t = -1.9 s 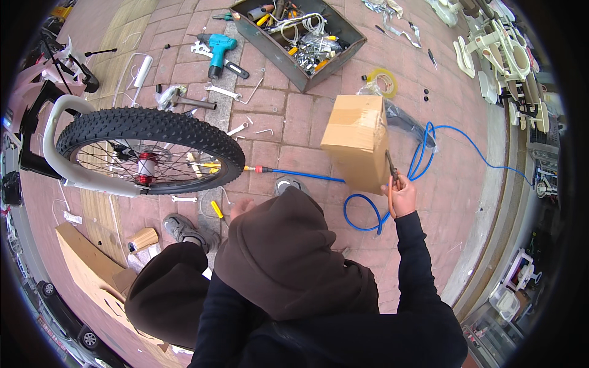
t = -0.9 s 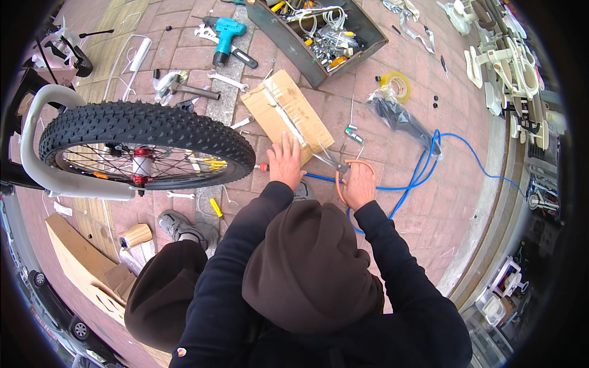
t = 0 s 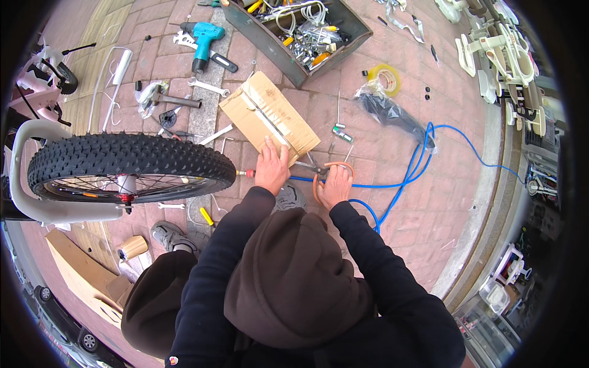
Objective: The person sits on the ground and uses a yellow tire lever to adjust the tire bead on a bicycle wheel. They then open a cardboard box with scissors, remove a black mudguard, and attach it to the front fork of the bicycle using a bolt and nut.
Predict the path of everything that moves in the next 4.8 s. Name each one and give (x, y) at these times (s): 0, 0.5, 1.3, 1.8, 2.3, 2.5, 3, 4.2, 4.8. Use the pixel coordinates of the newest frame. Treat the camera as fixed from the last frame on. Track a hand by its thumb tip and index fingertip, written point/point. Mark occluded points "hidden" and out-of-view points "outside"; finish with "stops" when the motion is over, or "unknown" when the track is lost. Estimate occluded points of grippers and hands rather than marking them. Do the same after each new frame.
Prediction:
orange-handled scissors: (321, 172) (314, 182) (297, 156) (311, 165) (295, 143) (290, 138) (289, 128) (350, 163) (346, 154)
small cardboard box: (270, 118) (268, 118) (267, 120) (273, 122) (266, 125) (268, 124) (272, 131) (279, 138) (277, 141)
left hand: (282, 164)/(281, 145) (289, 165)/(280, 147) (289, 170)/(286, 169) (289, 146)/(261, 120) (281, 149)/(248, 125) (276, 151)/(246, 130) (266, 159)/(262, 150) (294, 152)/(295, 136) (294, 154)/(296, 142)
right hand: (321, 180)/(331, 168) (310, 194)/(314, 197) (295, 162)/(304, 174) (304, 174)/(320, 170) (294, 155)/(304, 136) (291, 148)/(300, 130) (296, 134)/(300, 124) (347, 170)/(354, 164) (348, 163)/(358, 166)

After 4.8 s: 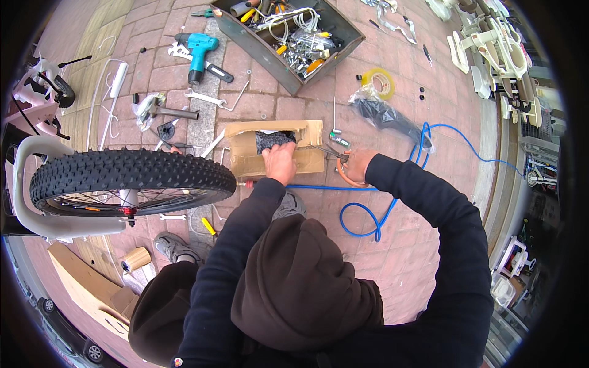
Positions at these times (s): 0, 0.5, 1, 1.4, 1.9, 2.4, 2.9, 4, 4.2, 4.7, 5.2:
orange-handled scissors: (343, 159) (340, 157) (344, 157) (349, 164) (356, 160) (352, 157) (348, 166) (358, 163) stops
small cardboard box: (275, 149) (275, 149) (274, 149) (276, 154) (272, 155) (267, 147) (267, 145) (280, 155) (279, 156) (287, 156) (287, 153)
bubble-wrapped saddle: (273, 141) (273, 141) (273, 141) (273, 141) (273, 141) (273, 141) (273, 141) (273, 141) (273, 141) (266, 147) (274, 154)
left hand: (293, 161)/(293, 150) (293, 161)/(295, 149) (297, 163)/(297, 152) (304, 168)/(300, 163) (301, 171)/(297, 171) (290, 162)/(286, 160) (290, 159)/(286, 156) (279, 179)/(271, 168) (284, 184)/(265, 159) (278, 183)/(248, 155) (264, 184)/(243, 159)
right hand: (346, 168)/(356, 170) (343, 168)/(352, 166) (346, 169)/(350, 172) (356, 172)/(360, 159) (362, 163)/(364, 150) (359, 164)/(363, 146) (355, 173)/(359, 157) (324, 170)/(324, 168) (301, 169)/(303, 167) (285, 167)/(287, 132) (308, 175)/(302, 139)

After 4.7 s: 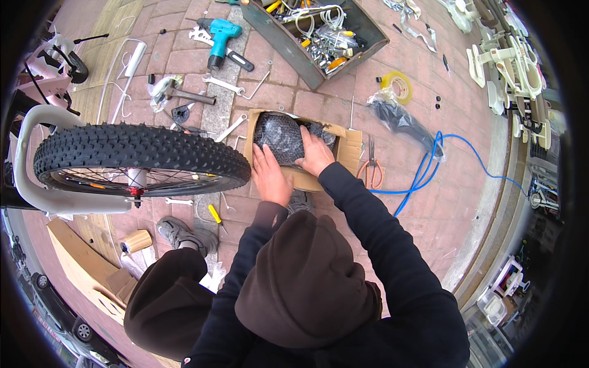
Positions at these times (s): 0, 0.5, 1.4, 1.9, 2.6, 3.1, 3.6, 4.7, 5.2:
small cardboard box: (302, 150) (302, 147) (300, 150) (297, 151) (300, 148) (301, 151) (310, 141) (317, 131) (319, 131)
bubble-wrapped saddle: (283, 139) (289, 147) (252, 52) stops
small bubble wrap pouch: hidden hidden (321, 137) (318, 146) (316, 187) (337, 97) stops
black bicycle headlight: hidden hidden hidden hidden (296, 144) (296, 144) (296, 144) (296, 144) (297, 120)
left hand: (291, 176)/(263, 145) (277, 176)/(258, 148) (275, 172)/(253, 145) (275, 178)/(257, 148) (281, 152)/(279, 144) (276, 164)/(250, 145) (280, 163)/(258, 139) (297, 157)/(274, 133) (295, 158)/(273, 131)
right hand: (298, 161)/(304, 126) (321, 171)/(318, 135) (310, 164)/(307, 159) (330, 149)/(325, 139) (308, 156)/(304, 158) (344, 150)/(356, 138) (359, 147)/(356, 144) (333, 124)/(330, 120) (290, 143)/(300, 113)

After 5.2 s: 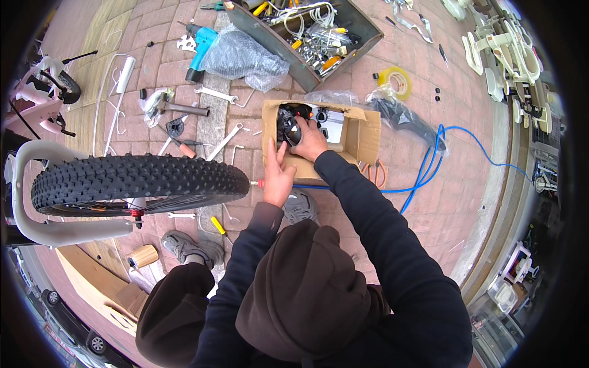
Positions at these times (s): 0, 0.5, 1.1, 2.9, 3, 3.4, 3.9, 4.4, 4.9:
small cardboard box: (318, 136) (339, 137) stops
black bicycle headlight: (292, 132) (332, 284) hidden outside outside (240, 254) hidden hidden hidden
black mudguard: (409, 120) (409, 120) (409, 120) (409, 120) (409, 120) (409, 119) (409, 124) (435, 105) (307, 179)
clear plastic bag: (403, 115) (403, 115) (403, 115) (403, 115) (403, 115) (402, 114) (403, 119) (439, 105) (284, 156)
left hand: (294, 166)/(270, 139) (307, 178)/(293, 142) (124, 305)/(85, 262) (169, 268)/(184, 276) (180, 259)/(191, 267) (228, 221)/(231, 219) (267, 203)/(258, 194) (384, 205)/(366, 126) (234, 116)/(227, 103)
right hand: (289, 149)/(297, 117) (319, 167)/(312, 138) (159, 340)/(154, 333) (187, 243)/(157, 223) (218, 220)/(187, 189) (381, 126)/(383, 116) (400, 114)/(402, 113) (478, 116)/(478, 124) (399, 92)/(411, 76)

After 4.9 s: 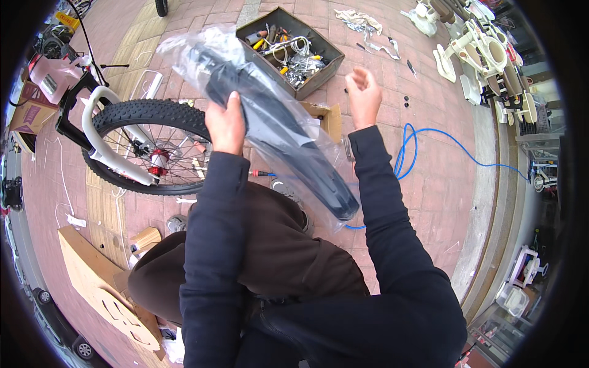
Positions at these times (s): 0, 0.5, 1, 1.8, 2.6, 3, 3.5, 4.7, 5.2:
small cardboard box: (323, 121) (298, 127) (330, 110) (328, 95) stops
black mudguard: (274, 129) (252, 128) (252, 116) (285, 139) (256, 113) (263, 118) (266, 125) (298, 97) (305, 125)
clear plastic bag: (262, 120) (237, 111) (237, 102) (288, 136) (265, 100) (269, 101) (274, 116) (303, 96) (306, 120)
left hand: (235, 92)/(232, 89) (212, 103)/(208, 97) (223, 103)/(220, 94) (268, 112)/(262, 118) (274, 100)/(275, 119) (269, 101)/(267, 123) (267, 101)/(265, 120) (280, 108)/(267, 123) (321, 127)/(307, 129)
right hand: (342, 84)/(352, 74) (303, 135)/(303, 142) (350, 119)/(354, 116) (283, 102)/(280, 93) (281, 111)/(280, 92) (288, 117)/(277, 86) (289, 114)/(289, 111) (326, 85)/(324, 90) (314, 68)/(310, 71)

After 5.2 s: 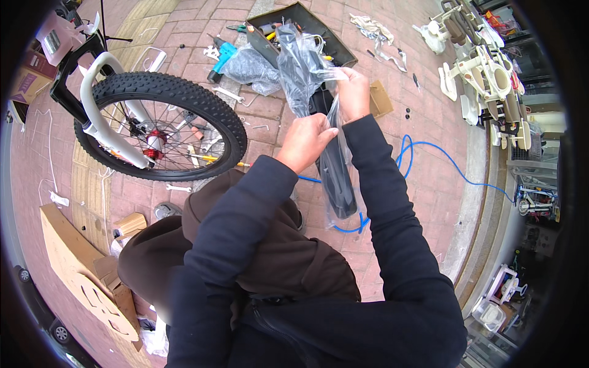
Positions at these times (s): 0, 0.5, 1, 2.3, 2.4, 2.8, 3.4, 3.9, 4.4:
black mudguard: (322, 124) (340, 138) (341, 175) (360, 127) (353, 127) (347, 149) (327, 142) (323, 152) (275, 106)
clear plastic bag: (319, 120) (338, 148) (337, 171) (355, 125) (350, 127) (370, 154) (353, 140) (324, 161) (341, 137)
left hand: (336, 128)/(321, 128) (332, 143)/(306, 147) (312, 124)/(306, 130) (313, 108)/(313, 133) (309, 107)/(317, 124) (340, 178)/(352, 129) (348, 193)/(351, 163) (334, 139)/(337, 133) (221, 71)/(228, 69)
right hand: (334, 69)/(329, 71) (347, 84)/(346, 84) (312, 117)/(303, 119) (366, 75)/(365, 81) (361, 74)/(359, 82) (377, 78)/(372, 91) (380, 71)/(372, 74) (357, 166)/(350, 141) (339, 165)/(349, 140)

